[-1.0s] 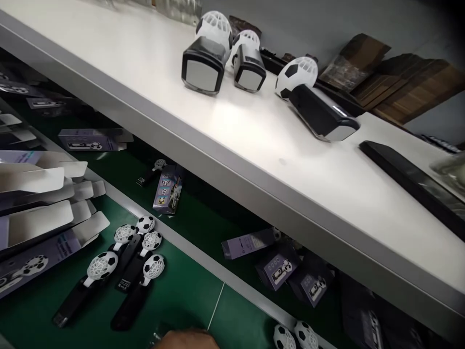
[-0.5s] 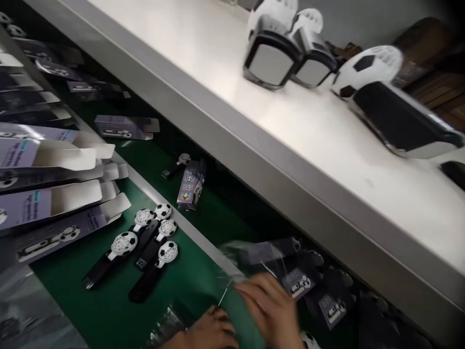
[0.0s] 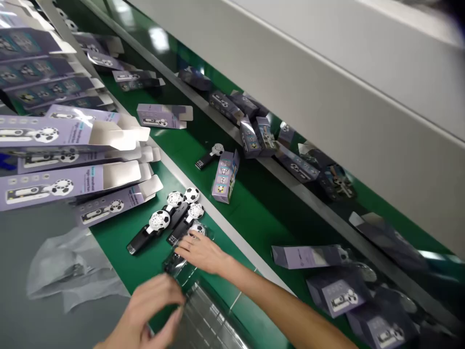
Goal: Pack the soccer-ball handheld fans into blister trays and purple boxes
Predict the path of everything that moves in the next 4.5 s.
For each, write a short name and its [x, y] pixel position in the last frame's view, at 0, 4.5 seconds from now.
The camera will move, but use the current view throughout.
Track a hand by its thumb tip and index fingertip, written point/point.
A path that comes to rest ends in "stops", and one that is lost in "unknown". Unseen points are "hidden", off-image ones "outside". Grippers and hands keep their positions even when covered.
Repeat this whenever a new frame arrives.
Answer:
left hand: [177, 312]/[186, 313] [229, 311]/[236, 305]

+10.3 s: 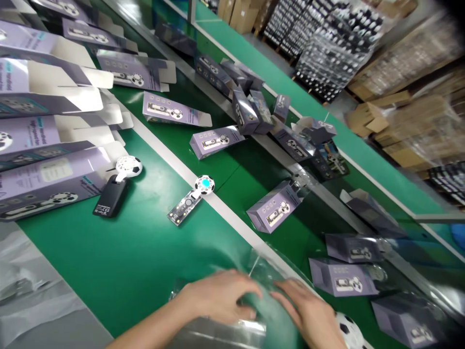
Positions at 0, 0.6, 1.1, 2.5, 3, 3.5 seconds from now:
soccer-ball handheld fan: [191, 200] [201, 251] [197, 252] hidden hidden hidden
soccer-ball handheld fan: [117, 185] [117, 185] [117, 185] [117, 185] [122, 187] [201, 231]
clear blister tray: [265, 276] [199, 241] [192, 250] hidden hidden hidden
clear blister tray: hidden hidden hidden hidden [113, 192] [198, 233]
stack of clear blister trays: [218, 325] [207, 316] stops
left hand: [248, 303]/[258, 277] [178, 210]/[178, 214] [142, 208]/[150, 210] unknown
right hand: [283, 296]/[275, 289] [217, 236]/[206, 223] [204, 264]/[202, 245] [243, 228]/[239, 218] [120, 199]/[125, 199] [203, 238]/[191, 221]

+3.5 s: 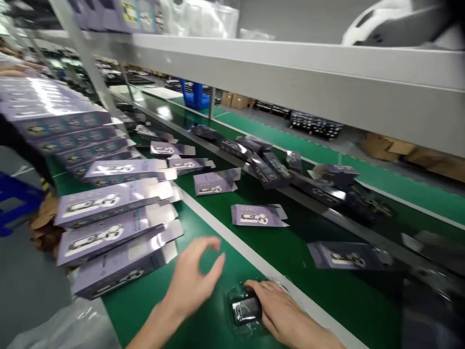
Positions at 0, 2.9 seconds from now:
left hand: [222, 259]/[221, 247] [295, 316]/[280, 285]
right hand: [260, 315]/[242, 292] outside/[400, 342]

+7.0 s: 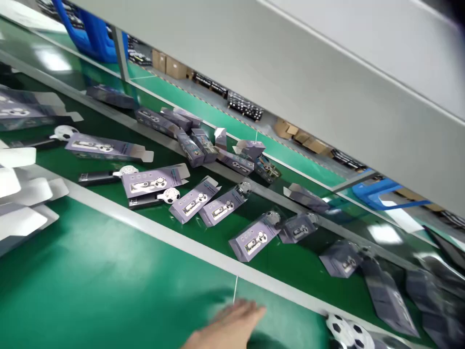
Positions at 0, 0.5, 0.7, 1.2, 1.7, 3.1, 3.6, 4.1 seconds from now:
soccer-ball handheld fan: [155, 199] [155, 199] [155, 199] [155, 199] [183, 210] [244, 206] stops
soccer-ball handheld fan: [109, 175] [109, 175] [109, 175] [109, 175] [109, 175] [109, 175] [109, 175] [181, 212]
purple fan box: [195, 201] [195, 201] [195, 201] [217, 206] hidden [223, 217] stops
purple fan box: [153, 181] [153, 181] [153, 181] [153, 181] [153, 181] [153, 181] [208, 183] hidden
clear blister tray: hidden hidden [264, 312] [242, 299] [179, 211] hidden hidden hidden
clear blister tray: hidden hidden hidden hidden hidden hidden [259, 314] [176, 212]
stack of clear blister trays: hidden [179, 332] [192, 334] stops
left hand: outside/[265, 307] outside/[209, 297] [194, 343]/[210, 298] [212, 221]/[209, 195] unknown

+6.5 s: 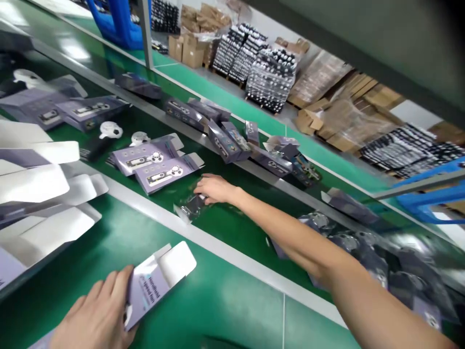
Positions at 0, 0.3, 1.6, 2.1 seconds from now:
soccer-ball handheld fan: [199, 201] [230, 208] [324, 216] hidden
purple fan box: [131, 301] [147, 262] [309, 213] [309, 213]
purple fan box: [166, 174] [166, 174] [166, 174] [238, 212]
clear blister tray: [195, 205] [225, 209] hidden hidden
clear blister tray: hidden hidden [329, 330] [283, 315]
left hand: [127, 305]/[131, 270] [155, 263]/[161, 234] [271, 326]/[268, 290] [215, 217]/[214, 195]
right hand: [206, 201]/[197, 195] [231, 217]/[228, 205] [329, 344]/outside [291, 318]/[284, 293]

